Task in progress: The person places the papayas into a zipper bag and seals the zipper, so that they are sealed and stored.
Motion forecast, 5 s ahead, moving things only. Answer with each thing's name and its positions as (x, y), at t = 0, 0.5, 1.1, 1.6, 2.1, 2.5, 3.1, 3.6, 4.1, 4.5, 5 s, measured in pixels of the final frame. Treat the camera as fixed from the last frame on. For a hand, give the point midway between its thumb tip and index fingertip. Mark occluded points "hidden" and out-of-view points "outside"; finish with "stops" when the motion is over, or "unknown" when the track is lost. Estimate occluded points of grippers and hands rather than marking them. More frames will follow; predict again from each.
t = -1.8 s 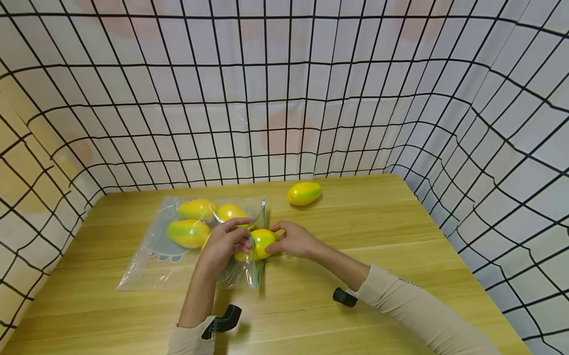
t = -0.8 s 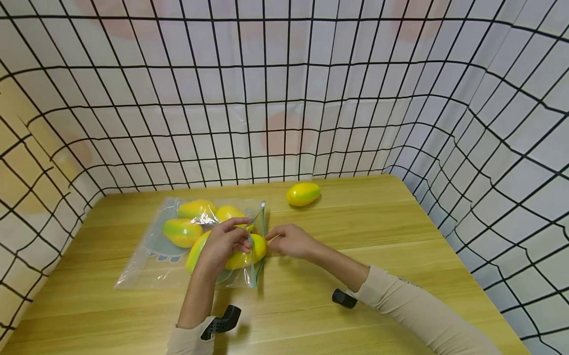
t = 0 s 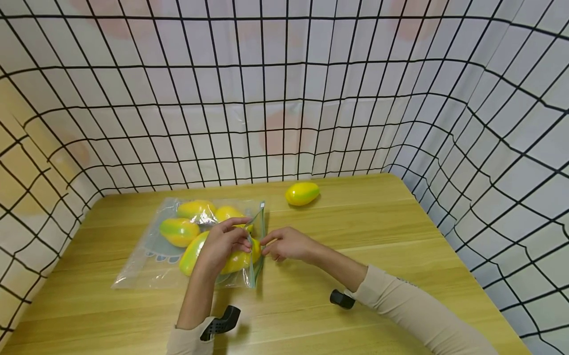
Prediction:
right hand: (268, 248) (268, 248) (273, 242) (275, 233) (276, 230) (277, 227) (284, 213) (294, 201) (307, 186) (306, 185) (303, 191)

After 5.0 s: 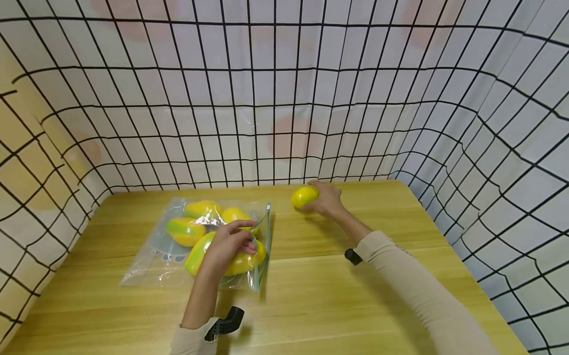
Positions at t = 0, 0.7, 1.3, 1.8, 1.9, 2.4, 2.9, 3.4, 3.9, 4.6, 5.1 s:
yellow-green papaya: (307, 197) (307, 199) (306, 201) (307, 202) (306, 203) (289, 219) (279, 232) (275, 233) (270, 231) (254, 224) (248, 221)
yellow-green papaya: (204, 210) (204, 210) (204, 210) (204, 210) (204, 210) (204, 210) (204, 210) (200, 210) (192, 212) (177, 213) (171, 216)
yellow-green papaya: (236, 217) (236, 217) (236, 217) (236, 217) (236, 217) (236, 217) (236, 217) (235, 216) (229, 216) (216, 216) (211, 216)
right hand: (310, 195) (311, 198) (311, 200) (313, 203) (312, 204) (295, 218) (286, 231) (277, 230) (278, 232) (269, 233) (263, 231)

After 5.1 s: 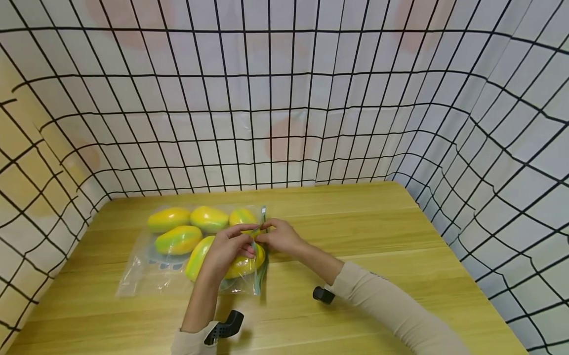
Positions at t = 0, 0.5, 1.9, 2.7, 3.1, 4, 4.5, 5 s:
yellow-green papaya: (246, 224) (244, 227) (244, 227) (244, 227) (244, 227) (241, 230) (239, 231) (236, 233)
left hand: (259, 231) (260, 231) (266, 187) (263, 200) (266, 206) (263, 204) (261, 200) (258, 197)
right hand: (262, 234) (267, 231) (273, 207) (268, 209) (267, 210) (266, 210) (264, 224) (263, 246)

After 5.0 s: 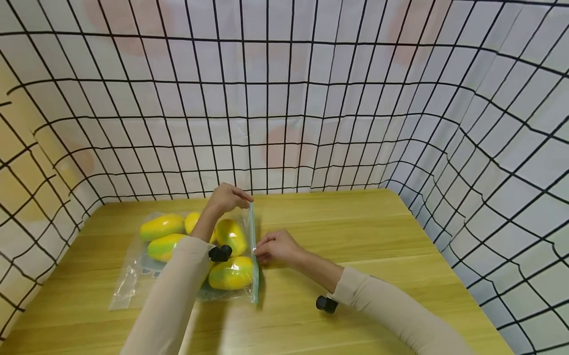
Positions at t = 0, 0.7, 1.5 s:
right hand: (258, 251) (260, 275) (266, 290)

